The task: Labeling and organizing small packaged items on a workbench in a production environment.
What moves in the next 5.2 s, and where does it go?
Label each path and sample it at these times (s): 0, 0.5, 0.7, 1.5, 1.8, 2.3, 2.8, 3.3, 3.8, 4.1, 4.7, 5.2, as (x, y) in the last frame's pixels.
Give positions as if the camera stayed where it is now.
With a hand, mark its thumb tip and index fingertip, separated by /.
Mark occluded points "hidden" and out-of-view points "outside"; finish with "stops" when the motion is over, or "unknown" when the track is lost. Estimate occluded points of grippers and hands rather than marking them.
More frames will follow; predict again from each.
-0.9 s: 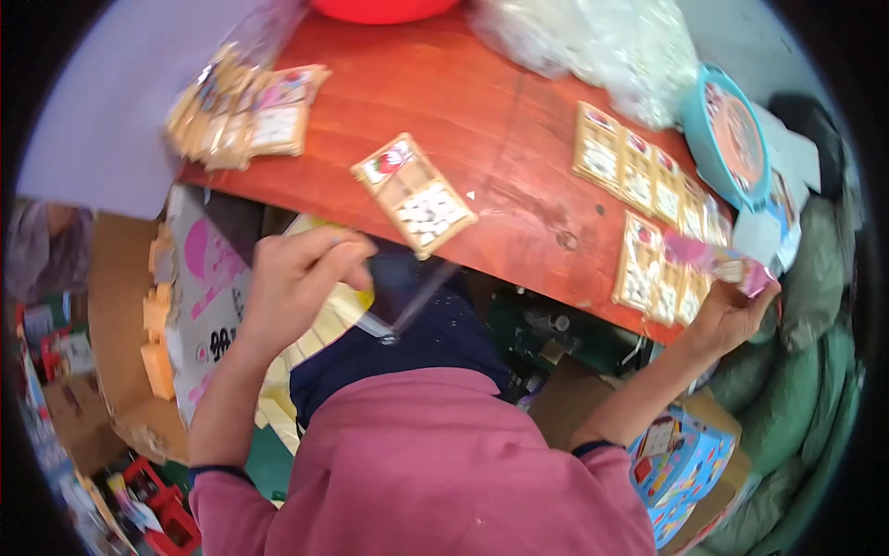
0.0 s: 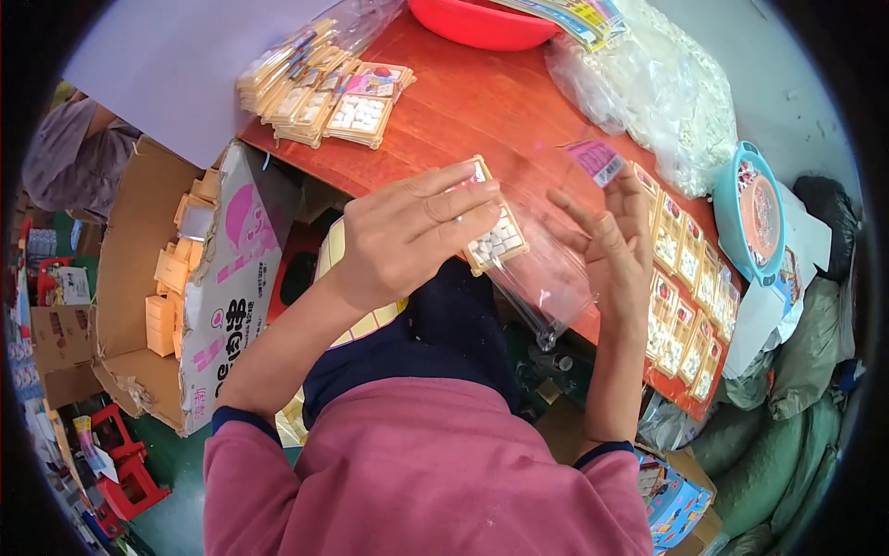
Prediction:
orange tray of white candies: (486, 222) (486, 222) (478, 213) (489, 214) (489, 214) (489, 214) (468, 224) (424, 243) (426, 245) (420, 252) (412, 243) (365, 105)
clear plastic lid: (535, 271) (481, 195) (480, 206) (489, 213) (489, 213) (489, 213) (468, 223) (423, 243) (426, 245) (417, 253) (412, 243) (365, 104)
pink label strip: (590, 158) (544, 131) (535, 134) (594, 152) (530, 197) (492, 191) (469, 205) (424, 226) (427, 227) (407, 237) (405, 233) (371, 80)
left hand: (470, 219)/(488, 205) (413, 210)/(431, 183) (436, 216)/(442, 188) (460, 201)/(468, 182) (451, 193)/(464, 177) (449, 203)/(441, 185) (435, 226)/(419, 217) (394, 239)/(401, 245) (403, 239)/(414, 237) (387, 249)/(411, 231) (383, 235)/(407, 219) (355, 210)/(356, 194)
right hand: (602, 208)/(617, 157) (513, 197)/(557, 130) (502, 201)/(543, 140) (623, 183)/(643, 159) (593, 189)/(604, 165) (525, 182)/(543, 171) (505, 191)/(525, 181) (459, 208)/(481, 194) (462, 205)/(481, 192) (430, 218)/(432, 217) (430, 223)/(437, 218) (392, 91)/(389, 100)

